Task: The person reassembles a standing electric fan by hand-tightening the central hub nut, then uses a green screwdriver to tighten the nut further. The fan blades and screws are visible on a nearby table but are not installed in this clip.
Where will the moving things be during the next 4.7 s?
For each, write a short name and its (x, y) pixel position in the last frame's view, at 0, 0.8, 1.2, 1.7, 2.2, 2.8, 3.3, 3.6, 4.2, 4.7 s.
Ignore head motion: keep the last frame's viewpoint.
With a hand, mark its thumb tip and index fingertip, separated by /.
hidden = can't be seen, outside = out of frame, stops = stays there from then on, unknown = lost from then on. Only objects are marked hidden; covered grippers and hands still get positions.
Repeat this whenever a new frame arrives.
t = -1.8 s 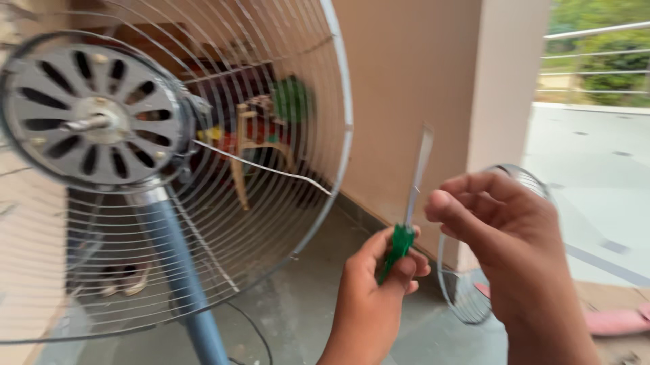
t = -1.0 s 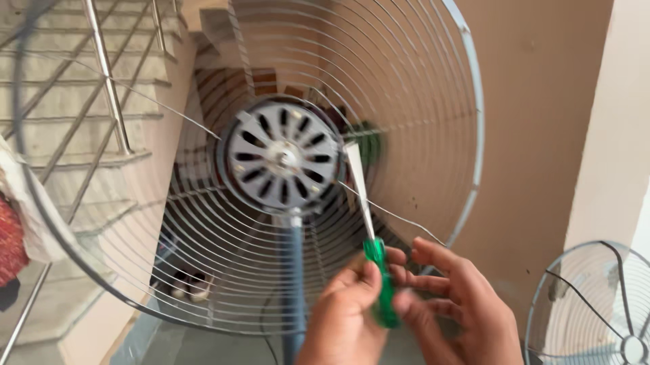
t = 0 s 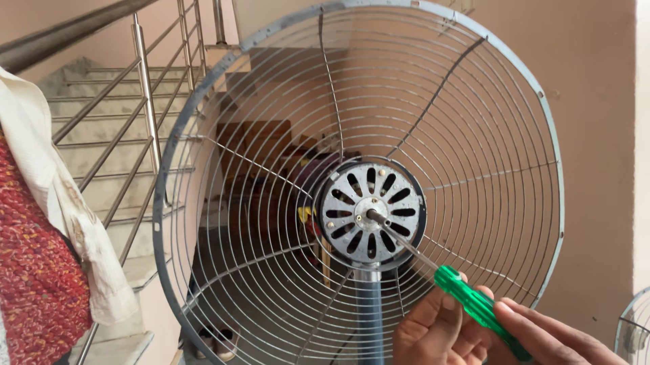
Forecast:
green-handled screwdriver: (446, 278) (439, 274) (435, 267) (426, 272) (421, 257) (423, 249) (397, 257) (403, 253) (404, 262) (410, 256)
left hand: (452, 302)/(462, 286) (446, 294)/(456, 279) (438, 286)/(451, 274) (395, 286)/(407, 274) (397, 241)/(413, 247) (394, 237)/(405, 243) (376, 245)/(391, 249) (384, 243)/(398, 245) (382, 250)/(396, 253) (392, 242)/(404, 252)
right hand: (522, 338)/(498, 307) (503, 351)/(491, 298) (476, 336)/(482, 297) (441, 322)/(445, 287) (430, 300)/(419, 286) (446, 300)/(420, 270) (403, 314)/(389, 286) (400, 305)/(384, 279) (407, 298)/(397, 271) (410, 287)/(410, 249)

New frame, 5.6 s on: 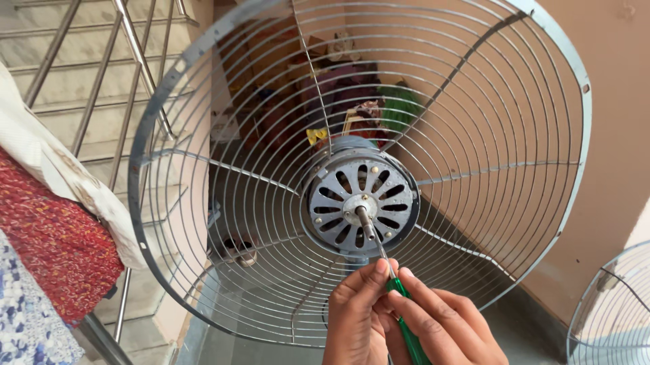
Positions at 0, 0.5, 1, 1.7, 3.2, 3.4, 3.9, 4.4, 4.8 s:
green-handled screwdriver: (395, 284) (394, 285) (393, 281) (397, 280) (398, 279) (396, 281) (403, 276) (398, 278) (385, 299)
left hand: (380, 264)/(388, 266) (379, 266)/(388, 267) (378, 260)/(388, 265) (255, 221)/(247, 201) (167, 158)/(149, 176) stops
right hand: (389, 315)/(397, 288) (389, 318)/(397, 292) (390, 321)/(395, 290) (396, 311)/(401, 291) (387, 310)/(393, 291) (379, 316)/(394, 295) (404, 318)/(410, 282) (380, 320)/(394, 291) outside/(371, 297)

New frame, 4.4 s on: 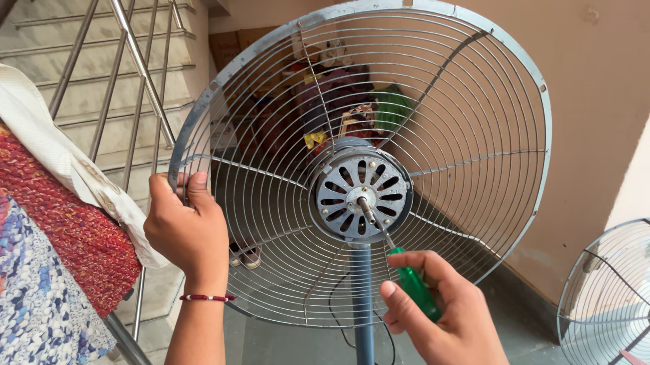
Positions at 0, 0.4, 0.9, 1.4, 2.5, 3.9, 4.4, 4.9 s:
green-handled screwdriver: (396, 254) (387, 270) (384, 258) (388, 260) (420, 285) (394, 274) (380, 267) (387, 275)
left hand: (199, 167)/(185, 185) (200, 170)/(184, 186) (198, 166)/(182, 184) (202, 166)/(186, 186) (198, 175)/(176, 183) (386, 291)/(381, 281) (386, 279)/(373, 268) (391, 290)/(382, 278)
right hand: (384, 288)/(393, 266) (392, 316)/(375, 270) (394, 312)/(377, 290) (393, 314)/(392, 293) (449, 358)/(423, 318) (369, 315)/(390, 284) (405, 324)/(409, 283) (486, 261)/(538, 230)

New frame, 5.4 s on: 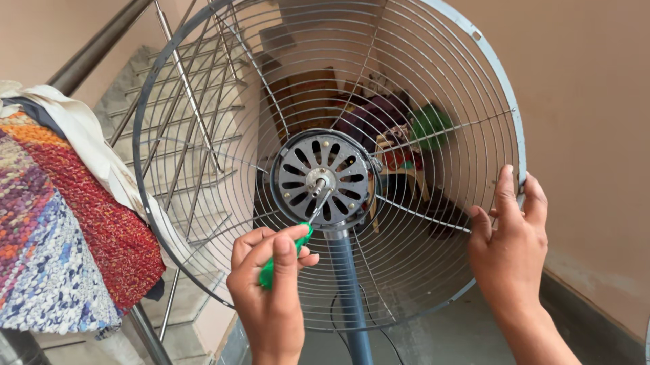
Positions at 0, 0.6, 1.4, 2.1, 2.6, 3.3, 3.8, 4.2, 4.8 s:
green-handled screwdriver: (304, 231) (295, 236) (290, 236) (314, 228) (306, 228) (312, 230) (300, 225) stops
left hand: (291, 238)/(302, 231) (292, 253)/(261, 238) (280, 263)/(260, 224) (322, 253)/(300, 229) (295, 253)/(293, 218) (315, 240)/(308, 222) (301, 249)/(309, 229) (313, 240)/(300, 212) (302, 236)/(294, 222)
right hand: (480, 210)/(508, 169) (497, 212)/(508, 169) (492, 211)/(507, 171) (490, 212)/(514, 172) (492, 263)/(513, 224) (495, 260)/(508, 220) (496, 261)/(507, 219) (496, 262)/(509, 221) (492, 267)/(508, 229)

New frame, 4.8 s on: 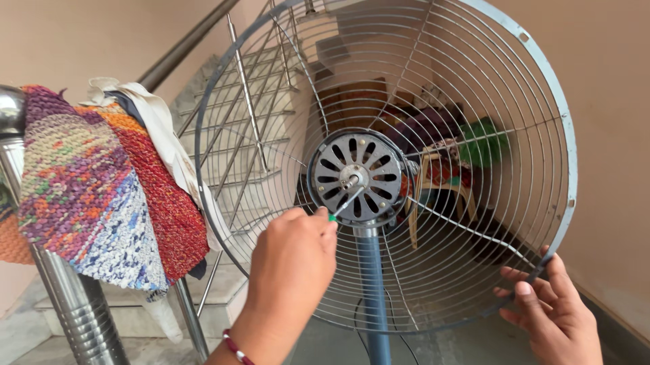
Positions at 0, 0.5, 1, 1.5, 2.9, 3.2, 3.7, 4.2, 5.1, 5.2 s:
green-handled screwdriver: (332, 217) (330, 218) (328, 210) (319, 220) (331, 231) (332, 230) (355, 231) (351, 226) (393, 241) (392, 240)
left hand: (333, 226)/(327, 214) (331, 228)/(328, 213) (329, 214)/(328, 209) (310, 238)/(327, 208) (324, 233)/(351, 237) (322, 234)/(344, 240) (239, 229)/(247, 232) (242, 232)/(256, 229) (361, 197)/(368, 188) (361, 196)/(367, 186)
right hand: (525, 286)/(546, 250) (525, 288)/(546, 251) (526, 286)/(545, 251) (527, 290)/(544, 261) (309, 285)/(309, 258) (320, 276)/(310, 245) (356, 262)/(353, 218) (347, 238)/(360, 225) (384, 251)/(392, 228) (384, 241)/(390, 232)

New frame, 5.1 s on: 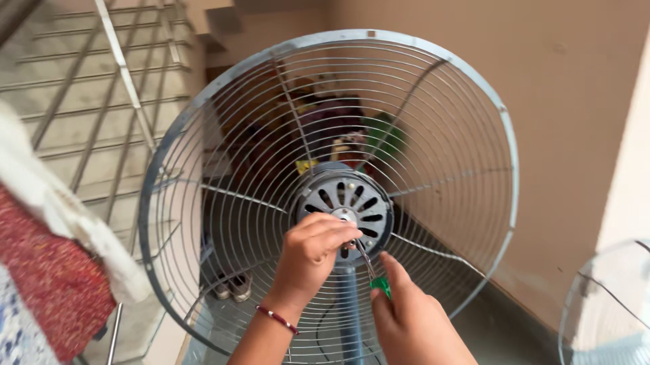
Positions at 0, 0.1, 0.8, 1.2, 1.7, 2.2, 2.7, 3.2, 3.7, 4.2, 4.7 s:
green-handled screwdriver: (379, 283) (380, 283) (383, 284) (410, 278) (395, 243) (397, 253) (393, 255) (389, 255) (389, 255) (378, 250) (375, 254)
left hand: (345, 239)/(359, 232) (345, 238)/(357, 230) (343, 238)/(358, 229) (343, 237)/(356, 227) (342, 235)/(357, 239) (345, 231)/(351, 234) stops
right hand: (373, 297)/(373, 265) (376, 288)/(372, 271) (398, 292)/(374, 273) (399, 292)/(409, 271) (387, 256)/(401, 241) (393, 271)/(405, 252) (389, 269)/(404, 254) (384, 269)/(398, 254) (384, 267)/(399, 253) (371, 263)/(393, 254) (376, 281)/(388, 245)

